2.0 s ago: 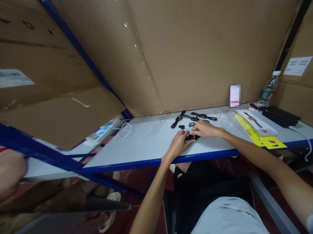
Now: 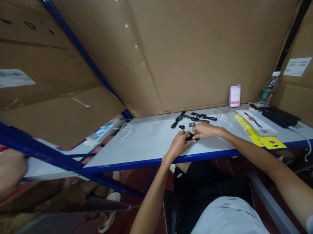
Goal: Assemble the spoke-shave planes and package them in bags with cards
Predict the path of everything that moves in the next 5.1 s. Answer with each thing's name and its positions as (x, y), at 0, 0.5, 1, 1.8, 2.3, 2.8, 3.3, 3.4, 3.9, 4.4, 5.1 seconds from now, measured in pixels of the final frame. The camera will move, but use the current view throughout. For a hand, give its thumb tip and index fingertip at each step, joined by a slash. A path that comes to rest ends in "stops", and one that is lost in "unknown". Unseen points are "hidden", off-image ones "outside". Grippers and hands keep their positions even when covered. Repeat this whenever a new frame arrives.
black spokeshave plane: (191, 137) (194, 136) (194, 136) (193, 133) (194, 133) (192, 130) (190, 133) (190, 133) (191, 133) (191, 133) (199, 114)
left hand: (195, 140)/(193, 136) (194, 140)/(191, 133) (194, 140)/(189, 134) (192, 138)/(187, 135) (191, 137)/(188, 135) (190, 137)/(185, 133) (193, 138)/(182, 138) (192, 138)/(182, 138) (191, 138)/(183, 138) (192, 138)/(183, 139) (185, 132)/(179, 123)
right hand: (193, 138)/(196, 137) (194, 128)/(197, 129) (201, 135)/(201, 135) (202, 132)/(202, 132) (201, 132)/(202, 132) (198, 130)/(198, 130) (197, 131)/(196, 132) (197, 131)/(196, 132) (197, 132)/(196, 133) (197, 132)/(196, 133) (205, 116)/(205, 117)

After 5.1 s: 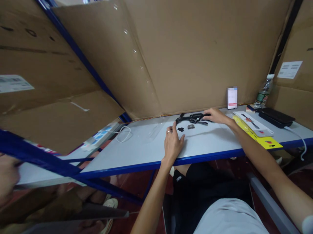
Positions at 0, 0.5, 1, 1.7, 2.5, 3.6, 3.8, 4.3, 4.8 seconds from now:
black spokeshave plane: (197, 116) (212, 111) (205, 115) stops
black spokeshave plane: (201, 119) (201, 119) (201, 119) (202, 119) (198, 110) (191, 134) (191, 134) (192, 137) (194, 140)
small steel blade: (191, 127) (191, 127) (191, 127) (191, 127) (191, 127) (191, 127) (191, 126) (195, 119) (199, 115)
left hand: (184, 135)/(178, 125) (188, 137)/(188, 137) (189, 138)/(188, 138) (189, 138)/(188, 138) (187, 135)/(187, 134) (183, 138)/(186, 136) (183, 138)/(186, 136) (188, 142)/(191, 137) (187, 138)/(189, 136)
right hand: (203, 118)/(204, 119) (217, 113)/(218, 114) (210, 117)/(211, 117) (207, 121)/(209, 121) (207, 113)/(206, 113) (192, 128)/(188, 124) (192, 129)/(188, 127) (194, 120)/(195, 120) (200, 116)/(201, 115)

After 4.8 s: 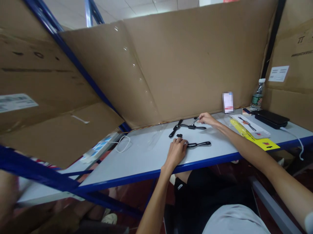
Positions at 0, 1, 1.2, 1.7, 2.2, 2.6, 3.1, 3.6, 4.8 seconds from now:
small steel blade: (197, 121) (190, 131) (189, 132) (189, 136) (191, 138) (192, 140) (195, 142) stops
right hand: (198, 122)/(199, 120) (193, 133)/(194, 129) (193, 133)/(194, 129) (191, 135)/(191, 133) (193, 137)/(192, 136) stops

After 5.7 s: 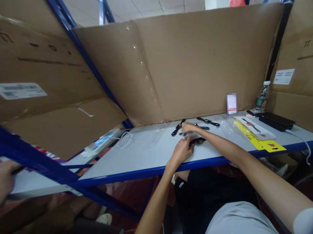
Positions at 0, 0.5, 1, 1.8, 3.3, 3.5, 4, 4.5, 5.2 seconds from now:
small black cap iron: (182, 134) (189, 127) (196, 140) (198, 141) (195, 141) stops
right hand: (182, 136)/(184, 134) (190, 127)/(189, 128) (200, 138)/(201, 142) unknown

